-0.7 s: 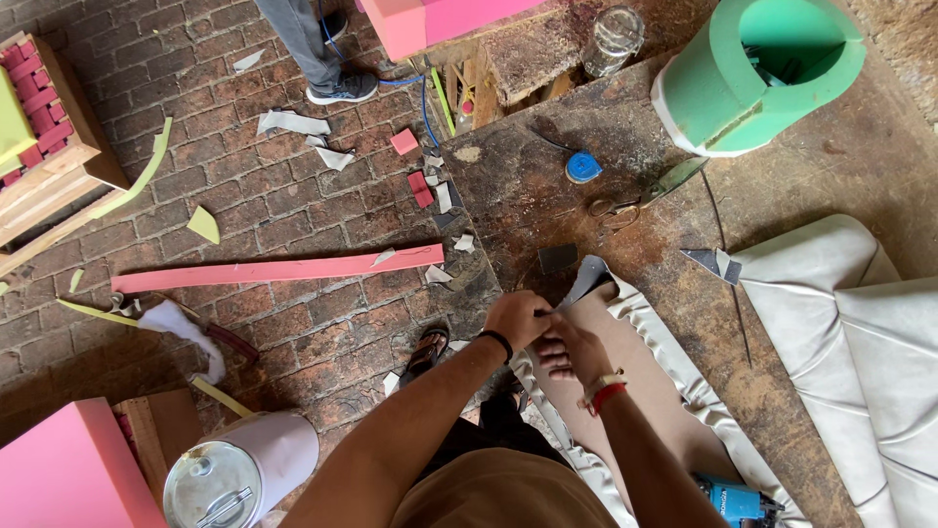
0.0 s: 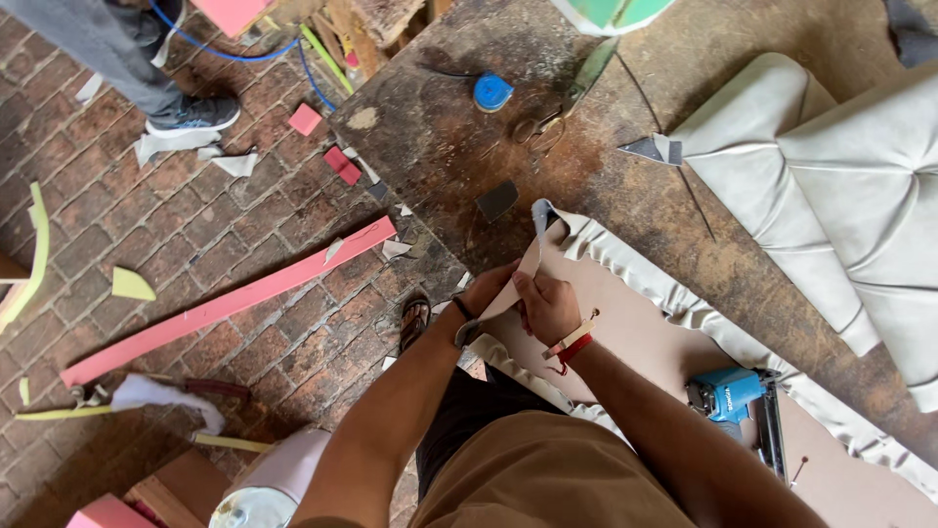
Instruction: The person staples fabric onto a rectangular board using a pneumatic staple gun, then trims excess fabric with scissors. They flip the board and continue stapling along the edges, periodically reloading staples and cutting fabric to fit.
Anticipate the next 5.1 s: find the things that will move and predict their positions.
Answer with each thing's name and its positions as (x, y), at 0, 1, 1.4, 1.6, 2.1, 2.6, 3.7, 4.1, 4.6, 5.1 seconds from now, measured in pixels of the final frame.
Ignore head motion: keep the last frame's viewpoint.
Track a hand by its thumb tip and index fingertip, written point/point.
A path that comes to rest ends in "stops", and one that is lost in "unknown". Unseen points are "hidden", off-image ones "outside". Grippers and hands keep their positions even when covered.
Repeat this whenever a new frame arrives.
blue pneumatic staple gun: (737, 403) (735, 421) (629, 381) (568, 343) (639, 355) (632, 347) stops
rectangular board wrapped in white fabric: (696, 374) (712, 420) (711, 428) (715, 436) (719, 425) (701, 402) (694, 371) (698, 384) (697, 380) (688, 382)
left hand: (525, 258)/(548, 264) (538, 309)/(552, 270) (546, 323)/(559, 269) (547, 329)/(562, 267) (544, 293)/(547, 241) (492, 318)/(501, 304) (509, 297)/(511, 278) (502, 303)/(504, 290) (504, 297)/(508, 287) (500, 306)/(501, 296)
right hand: (518, 273)/(520, 306) (681, 433)/(750, 412) (604, 376)/(628, 370) (552, 343)/(567, 339) (612, 351)/(651, 326) (528, 329)/(516, 298) (502, 297)/(484, 291) (508, 304)/(512, 289) (492, 294)/(484, 289) (495, 293)/(509, 318)

